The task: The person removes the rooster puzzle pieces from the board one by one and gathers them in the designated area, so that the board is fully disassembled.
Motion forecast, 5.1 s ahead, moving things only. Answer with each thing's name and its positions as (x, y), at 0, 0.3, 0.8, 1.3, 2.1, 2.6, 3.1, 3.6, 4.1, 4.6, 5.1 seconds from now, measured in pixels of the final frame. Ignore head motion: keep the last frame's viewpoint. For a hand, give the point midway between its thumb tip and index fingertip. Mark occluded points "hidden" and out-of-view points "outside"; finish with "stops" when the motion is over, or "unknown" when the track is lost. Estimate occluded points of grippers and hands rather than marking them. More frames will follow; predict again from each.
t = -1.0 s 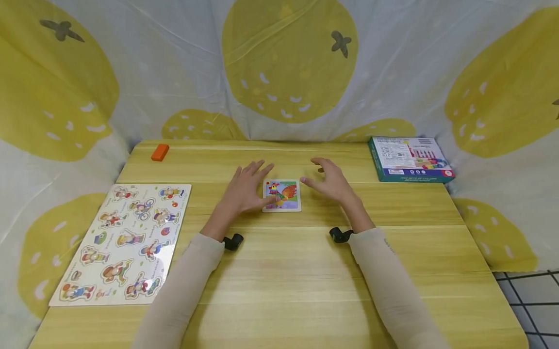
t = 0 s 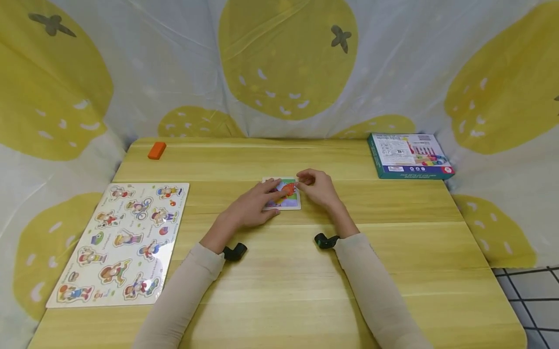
green and red puzzle piece: (293, 183) (293, 183) (293, 183) (293, 183) (291, 184) (291, 183) (291, 182) (304, 177) (325, 175) (348, 173) (353, 178)
right hand: (291, 180) (289, 182) (287, 184) (288, 184) (288, 181) (287, 181) (286, 181) (301, 176) (322, 173) (346, 171) (352, 177)

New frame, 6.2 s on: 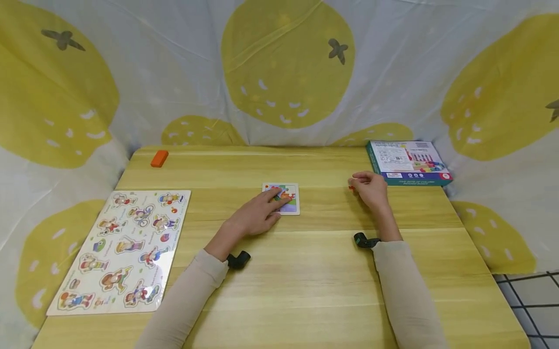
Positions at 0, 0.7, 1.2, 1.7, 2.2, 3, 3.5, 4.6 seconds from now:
light blue puzzle piece: (281, 188) (281, 188) (281, 188) (281, 188) (281, 188) (282, 189) (282, 190) (315, 184)
right hand: (346, 178) (308, 180) (289, 184) (282, 187) (282, 189) (281, 190) (281, 190) (314, 181)

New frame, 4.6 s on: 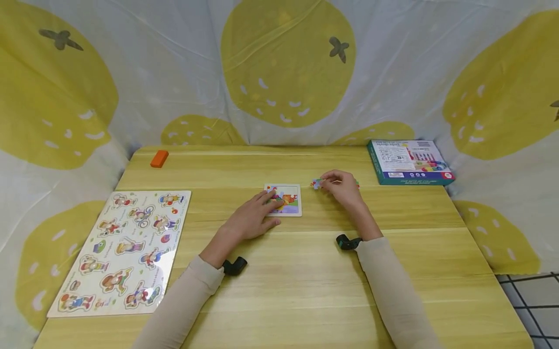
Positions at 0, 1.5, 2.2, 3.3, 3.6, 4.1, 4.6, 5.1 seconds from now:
light blue puzzle piece: (316, 184) (339, 185) stops
right hand: (315, 181) (339, 182) (335, 177) (282, 186) (277, 188) (273, 190) stops

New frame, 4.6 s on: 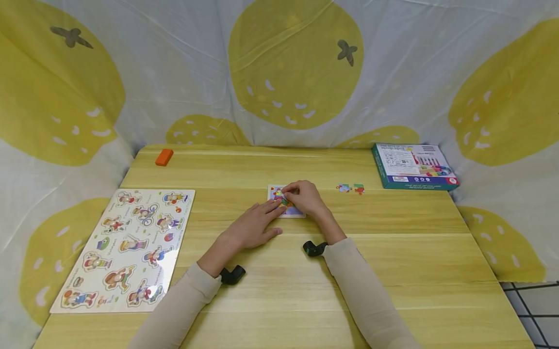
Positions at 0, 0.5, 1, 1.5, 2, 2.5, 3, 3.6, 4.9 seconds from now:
purple rooster-head puzzle piece: (275, 191) (275, 191) (275, 190) (274, 189) (281, 187) (301, 184) (322, 185) (329, 186) hidden
right hand: (278, 193) (276, 193) (272, 192) (270, 187) (278, 184) (298, 181) (320, 181) (327, 183) (313, 191)

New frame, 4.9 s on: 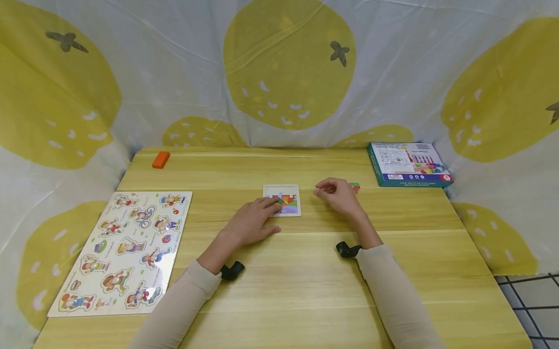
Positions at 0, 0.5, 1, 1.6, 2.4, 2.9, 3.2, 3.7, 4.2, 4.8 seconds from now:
orange and red puzzle piece: (292, 199) (292, 199) (292, 199) (292, 199) (291, 199) (290, 198) (290, 198) (296, 193) (324, 194) (350, 197)
right hand: (310, 190) (296, 193) (290, 194) (289, 196) (288, 197) (289, 197) (288, 197) (294, 193) (320, 192) (350, 194)

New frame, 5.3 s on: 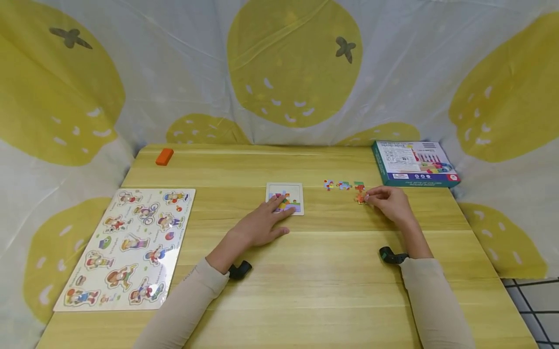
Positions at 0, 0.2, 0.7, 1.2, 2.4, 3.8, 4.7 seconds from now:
right hand: (361, 197) (361, 198) (363, 194) (349, 185) (291, 188) (281, 196) (281, 195)

